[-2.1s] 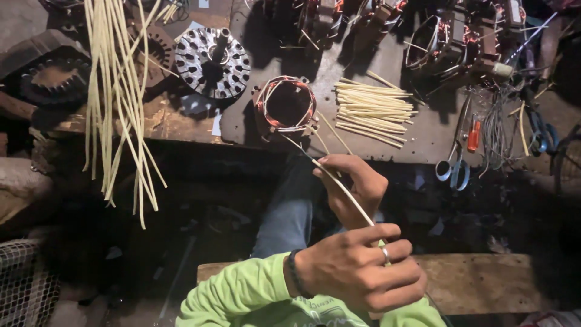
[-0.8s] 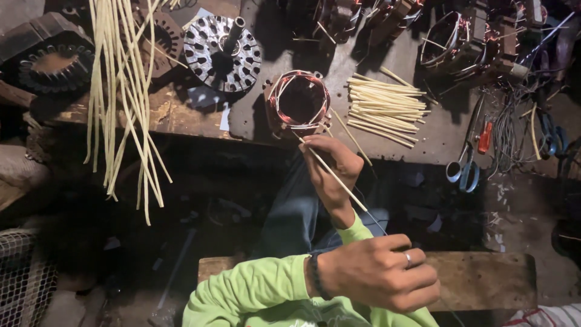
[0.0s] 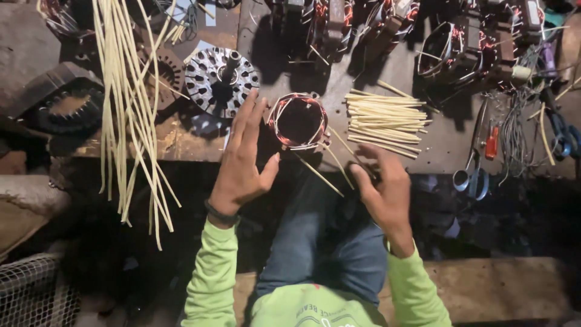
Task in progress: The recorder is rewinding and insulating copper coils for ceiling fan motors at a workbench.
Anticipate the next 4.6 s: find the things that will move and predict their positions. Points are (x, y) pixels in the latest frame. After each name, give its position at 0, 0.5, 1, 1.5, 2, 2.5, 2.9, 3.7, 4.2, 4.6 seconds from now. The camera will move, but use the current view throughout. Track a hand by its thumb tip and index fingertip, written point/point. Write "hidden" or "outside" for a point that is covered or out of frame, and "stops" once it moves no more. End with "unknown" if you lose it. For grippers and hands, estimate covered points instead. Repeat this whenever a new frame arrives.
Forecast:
cream insulating sleeve on lead wire: (320, 176) (320, 176) (320, 176) (320, 176) (320, 176) (320, 176) (320, 176) (320, 176) (316, 157) (309, 180)
left hand: (276, 156)/(262, 99) (311, 169)/(313, 161) (309, 159)/(317, 163) (302, 159)/(310, 164) (297, 159)/(306, 163) (284, 149)/(292, 170) (281, 155)/(271, 142) (303, 147)/(307, 142) stops
right hand: (360, 163)/(366, 147) (340, 186)/(337, 166) (335, 156)/(341, 144) (332, 147)/(324, 146) (328, 153)/(325, 129) (317, 146)/(316, 135) (320, 143)/(314, 137) (311, 155)/(316, 139) (312, 163)/(317, 157) (317, 155)/(318, 149)

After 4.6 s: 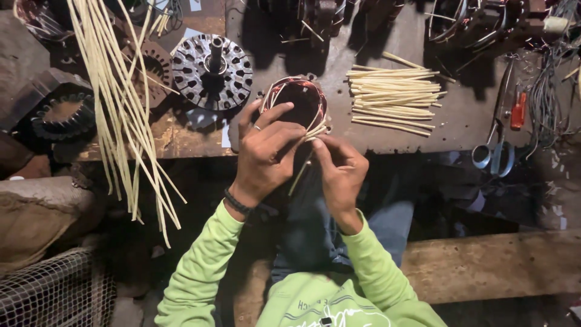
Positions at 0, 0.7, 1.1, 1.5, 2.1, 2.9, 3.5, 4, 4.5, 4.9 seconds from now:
cream insulating sleeve on lead wire: (300, 174) (293, 171) (292, 168) (304, 150) (290, 148) (276, 140) (305, 131) (309, 135) (318, 134) (320, 133)
left hand: (300, 138)/(301, 135) (306, 148)/(309, 136) (306, 148)/(308, 135) (303, 144)/(306, 134) (286, 139)/(289, 130) (263, 141)/(251, 131) (296, 140)/(297, 128) (301, 146)/(303, 133) (303, 142)/(304, 137) (304, 141)/(303, 136)
right hand: (314, 144)/(316, 138) (322, 143)/(324, 137) (326, 138)/(327, 134) (332, 150)/(323, 132) (316, 137)/(306, 126) (319, 141)/(303, 130) (313, 142)/(304, 128) (312, 143)/(308, 135) (474, 89)/(472, 79) (515, 71)/(524, 56)

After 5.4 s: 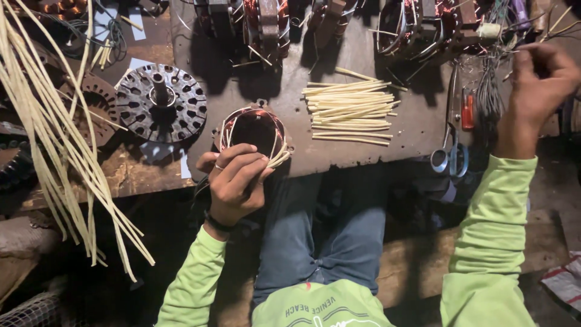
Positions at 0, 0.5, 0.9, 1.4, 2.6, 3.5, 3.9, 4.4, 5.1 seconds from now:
lacing needle with thread: (510, 52) (521, 46) (444, 231) hidden hidden (295, 178) (282, 170) (268, 153) hidden
right hand: (516, 54)/(524, 52) (530, 43)/(528, 45) (458, 212)/(441, 213) outside (430, 267)/(424, 257) (308, 189)/(313, 185) (286, 175)/(290, 169) (271, 159)/(271, 144) (280, 182)/(290, 166)

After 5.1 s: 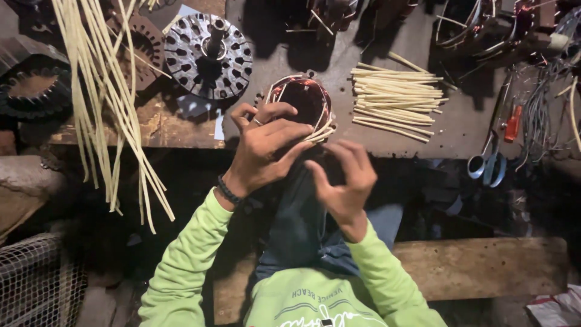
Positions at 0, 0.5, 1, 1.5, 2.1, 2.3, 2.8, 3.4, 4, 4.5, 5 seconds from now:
right hand: (314, 159)/(330, 144) (318, 151)/(317, 139) (316, 143)/(320, 141) (319, 139)/(313, 129) (318, 140)/(317, 134) (320, 144)/(321, 135) (311, 138)/(320, 138) (320, 130)/(320, 140) (319, 143)/(318, 139) (318, 143)/(321, 137) (323, 138)/(321, 129)

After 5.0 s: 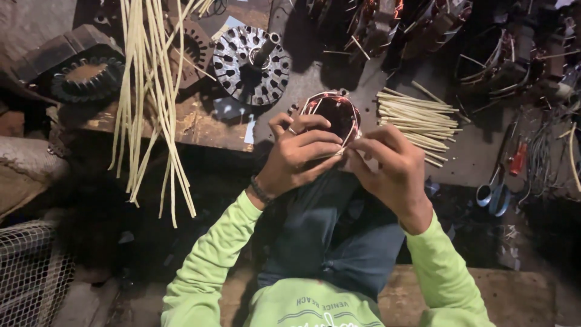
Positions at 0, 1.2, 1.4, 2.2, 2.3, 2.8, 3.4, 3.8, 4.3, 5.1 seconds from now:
left hand: (338, 159)/(338, 149) (339, 159)/(338, 150) (337, 159)/(338, 150) (336, 159)/(336, 152) (337, 160)/(337, 152) (335, 161)/(338, 151) (333, 162)/(336, 150) (332, 164)/(332, 124) stops
right hand: (352, 151)/(354, 143) (349, 167)/(354, 146) (344, 160)/(346, 150) (355, 147)/(368, 155) (366, 145)/(369, 143) (357, 160)/(350, 152) (342, 153)/(352, 156) (357, 162)/(343, 154) (342, 152)/(351, 151) (358, 142)/(359, 138)

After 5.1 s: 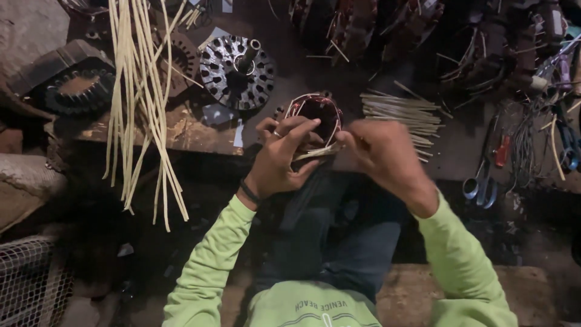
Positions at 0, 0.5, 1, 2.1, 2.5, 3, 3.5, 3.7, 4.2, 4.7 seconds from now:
copper-wound fan stator: (311, 122) (313, 123) (312, 122) (308, 123) (308, 123) (306, 126) (320, 140) (316, 140) (296, 117) outside
cream insulating sleeve on lead wire: (313, 154) (308, 156) (304, 156) (282, 162) (288, 159) (288, 162) (297, 177) (296, 177) (268, 158) hidden
left hand: (317, 163)/(316, 122) (317, 161)/(317, 122) (290, 164)/(287, 143) (164, 207)/(170, 214) (172, 212)/(170, 218) (200, 227)/(198, 226) (233, 230)/(229, 227) (246, 232)/(243, 225) (260, 242)/(254, 240) (251, 242)/(249, 235)
right hand: (342, 141)/(343, 138) (333, 155)/(331, 146) (332, 156)/(330, 145) (323, 148)/(334, 155) (327, 162)/(341, 152) (336, 156)/(316, 142) (336, 172)/(327, 158) (335, 171)/(325, 158) (312, 167)/(306, 136) outside

